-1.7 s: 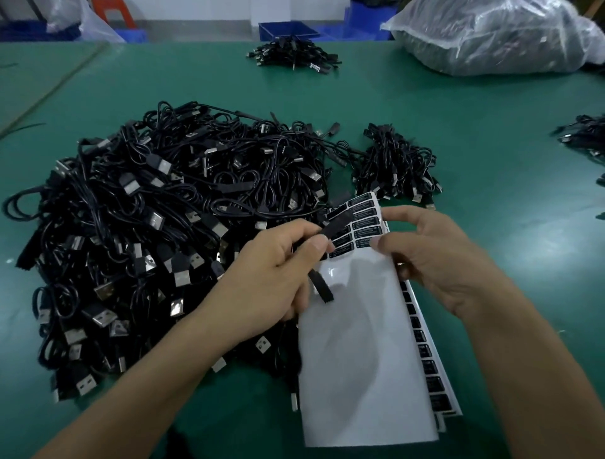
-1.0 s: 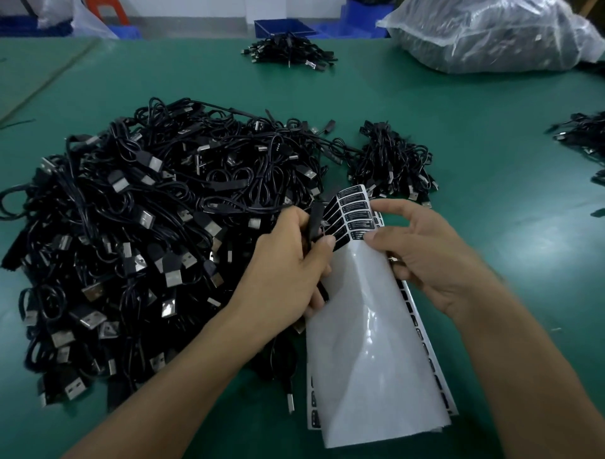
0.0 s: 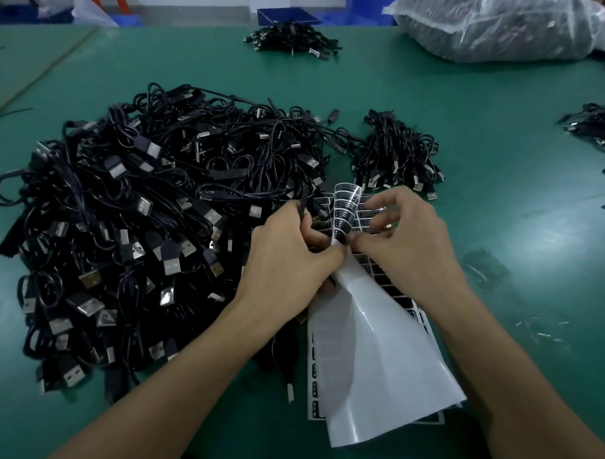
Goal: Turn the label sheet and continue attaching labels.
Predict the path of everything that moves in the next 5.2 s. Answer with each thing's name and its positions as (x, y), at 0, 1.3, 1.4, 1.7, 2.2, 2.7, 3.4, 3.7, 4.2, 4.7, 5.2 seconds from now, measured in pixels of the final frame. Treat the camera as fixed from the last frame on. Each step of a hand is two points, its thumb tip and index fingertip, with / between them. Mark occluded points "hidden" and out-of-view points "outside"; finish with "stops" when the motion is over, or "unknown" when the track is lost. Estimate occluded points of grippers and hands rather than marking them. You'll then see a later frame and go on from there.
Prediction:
label sheet with white backing: (371, 317) (351, 304) (349, 305) (345, 300) (345, 302) (343, 305) (350, 304) (345, 304) (377, 312) (373, 320) (365, 320)
coiled black USB cable: (304, 216) (294, 206) (294, 206) (294, 205) (297, 204) (294, 204) (292, 203) (291, 202) (301, 206) (317, 214) (318, 219)
small black sticker label: hidden hidden hidden hidden hidden hidden hidden hidden (359, 223) (364, 203) (351, 206)
left hand: (346, 246)/(305, 235) (319, 240)/(300, 233) (314, 239)/(300, 233) (309, 240)/(299, 232) (312, 243)/(301, 235) (315, 250)/(299, 234) (311, 246)/(296, 232) (316, 246)/(298, 232) (342, 243)/(306, 235) (365, 268)/(326, 248) (318, 217)/(330, 235)
right hand: (347, 231)/(362, 210) (328, 233)/(341, 234) (328, 233)/(338, 229) (325, 242)/(325, 227) (327, 243)/(331, 245) (323, 239)/(328, 253) (331, 238)/(326, 240) (326, 238)/(323, 246) (365, 216)/(359, 229) (375, 198)/(368, 197) (350, 210)/(348, 207)

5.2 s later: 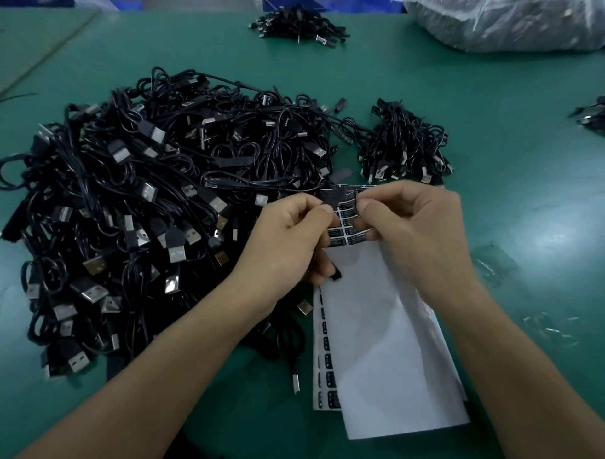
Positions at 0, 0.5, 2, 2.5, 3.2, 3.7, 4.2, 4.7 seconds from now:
coiled black USB cable: (326, 210) (326, 211) (321, 240) stops
small black sticker label: (360, 197) (359, 198) (343, 211) (340, 211) (341, 214) stops
left hand: (326, 208)/(338, 226) (328, 207)/(328, 215) (332, 228)/(348, 230) (334, 229)/(339, 229) (337, 232)/(338, 231) stops
right hand: (359, 201)/(357, 199) (357, 205)/(367, 193) (345, 212)/(382, 197) (343, 212)/(386, 201) (345, 215)/(388, 204) stops

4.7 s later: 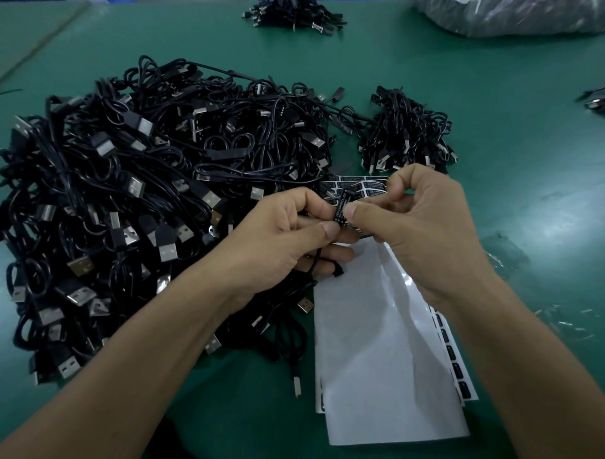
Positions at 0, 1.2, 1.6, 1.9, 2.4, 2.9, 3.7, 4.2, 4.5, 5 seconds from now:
coiled black USB cable: (323, 237) (325, 239) (326, 238) (327, 236) (335, 219) (335, 222) (330, 219) (326, 216) (277, 234) (352, 196)
small black sticker label: (342, 207) (345, 208) (346, 208) (348, 200) (347, 200) (346, 208) (341, 207) (342, 196) (309, 125) hidden
left hand: (338, 226)/(338, 224) (342, 230)/(339, 226) (340, 230)/(338, 226) (344, 226)/(344, 224) (334, 211)/(338, 222) (339, 220)/(341, 230) (329, 209)/(342, 209) (333, 207)/(328, 215) (307, 142)/(308, 152) (221, 117)/(254, 133)
right hand: (344, 210)/(390, 197) (352, 213)/(387, 207) (348, 210)/(381, 209) (339, 210)/(349, 192) (343, 203)/(345, 208) (353, 185)/(348, 220) (344, 201)/(356, 200) (369, 171)/(354, 169) (270, 274)/(281, 237) (336, 194)/(345, 161)

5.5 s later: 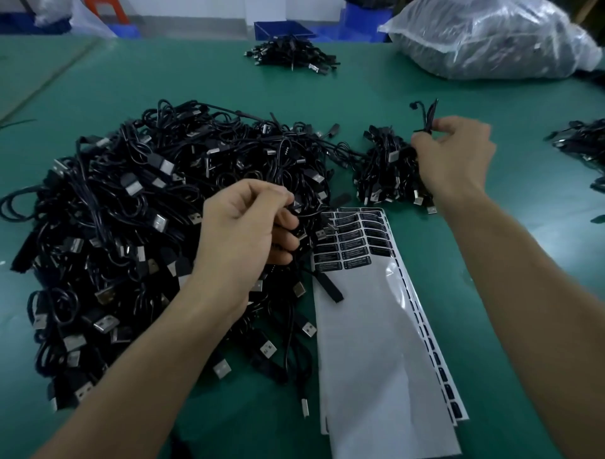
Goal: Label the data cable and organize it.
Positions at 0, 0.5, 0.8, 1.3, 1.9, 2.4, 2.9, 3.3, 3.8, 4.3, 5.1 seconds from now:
label sheet with white backing: (374, 331) (374, 331) (374, 331) (374, 331) (374, 331) (374, 331) (374, 331) (362, 336) (366, 331) stops
coiled black USB cable: (425, 133) (409, 155) (399, 169) stops
coiled black USB cable: hidden (302, 229) (294, 229) (302, 230) (314, 231) (330, 249) (331, 230) (345, 228) (342, 229) (342, 225) (315, 211)
left hand: (281, 192)/(292, 204) (342, 282)/(334, 306) (339, 291)/(330, 307) (352, 199)/(344, 221) (305, 205)/(269, 252) (342, 223)/(336, 272) (333, 232)/(325, 259) (347, 232)/(337, 252) (360, 264)/(339, 254) (369, 257)/(338, 253) (326, 241)/(308, 247)
right hand: (418, 133)/(426, 121) (333, 162)/(331, 155) (299, 235)/(279, 221) (316, 223)/(311, 225) (355, 246)/(353, 227) (352, 246)/(352, 230) (393, 214)/(397, 208) (402, 206)/(399, 206) (365, 264)/(373, 229) (360, 262)/(360, 231) (366, 259)/(379, 222)

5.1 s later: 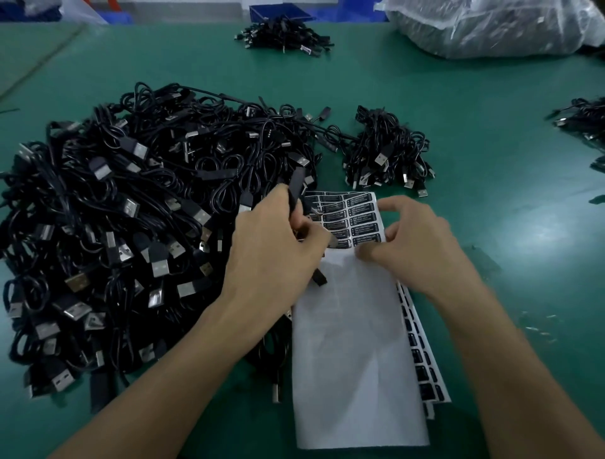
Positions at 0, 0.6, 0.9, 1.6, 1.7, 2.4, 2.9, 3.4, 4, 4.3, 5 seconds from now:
coiled black USB cable: (295, 194) (271, 194) (272, 195) (311, 215) (310, 215) (307, 220) (307, 236) (310, 237) stops
small black sticker label: hidden hidden (318, 236) (333, 205) (333, 204) (327, 206) (326, 211) (320, 220) stops
left hand: (309, 226)/(288, 231) (310, 225)/(279, 228) (314, 212)/(286, 223) (298, 215)/(312, 216) (297, 212)/(312, 219) (315, 227)/(311, 233) (319, 245)/(324, 235) (322, 254)/(326, 233) stops
right hand: (353, 245)/(367, 206) (319, 246)/(313, 227) (325, 239)/(316, 215) (333, 207)/(332, 193) (332, 205)/(333, 193) (326, 211)/(335, 202) (327, 217)/(342, 189) (323, 222)/(360, 201) (321, 225)/(361, 207) stops

